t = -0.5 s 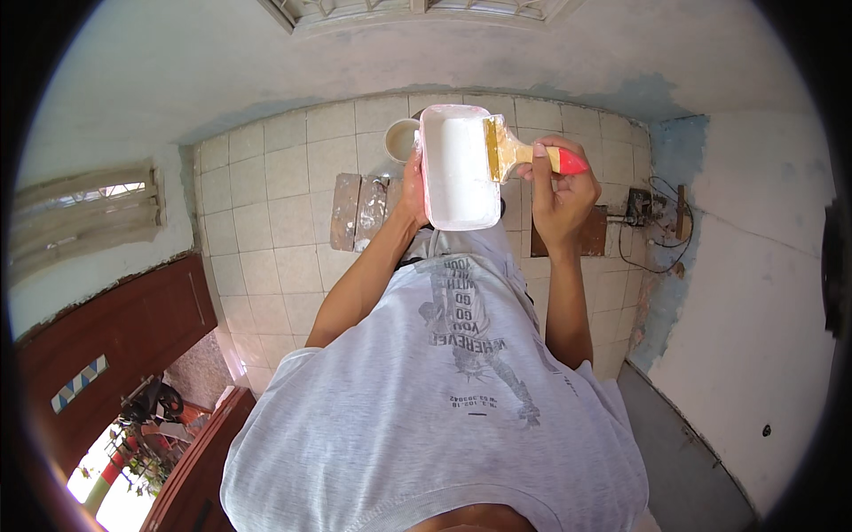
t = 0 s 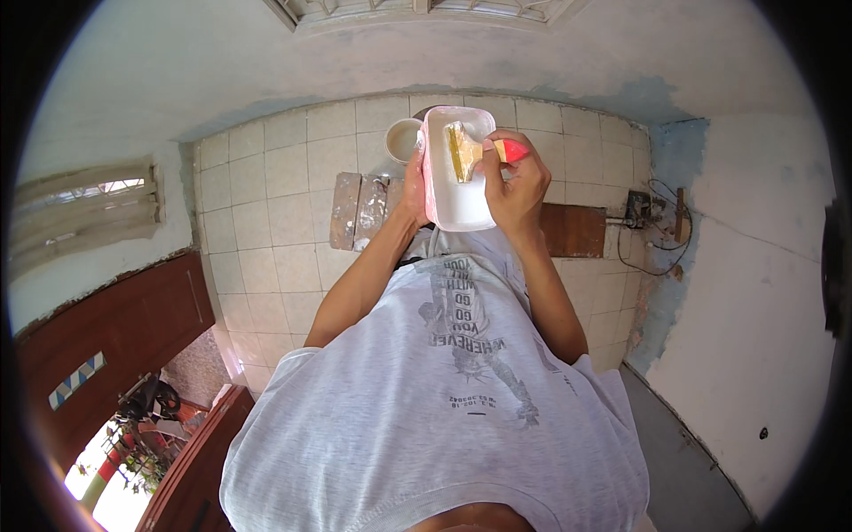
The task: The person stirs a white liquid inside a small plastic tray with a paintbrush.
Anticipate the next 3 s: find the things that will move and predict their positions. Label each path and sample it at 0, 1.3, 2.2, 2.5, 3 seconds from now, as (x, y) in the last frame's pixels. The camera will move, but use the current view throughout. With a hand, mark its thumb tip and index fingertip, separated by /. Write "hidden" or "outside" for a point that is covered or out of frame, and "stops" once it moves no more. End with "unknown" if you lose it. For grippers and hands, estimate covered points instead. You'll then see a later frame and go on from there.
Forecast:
paintbrush with red-tipped handle: (483, 152) (485, 176) (522, 177) (496, 179) (475, 187)
right hand: (487, 147)/(490, 142) (489, 169)/(492, 166) (532, 173)/(530, 168) (497, 176)/(501, 171) (481, 180)/(481, 179)

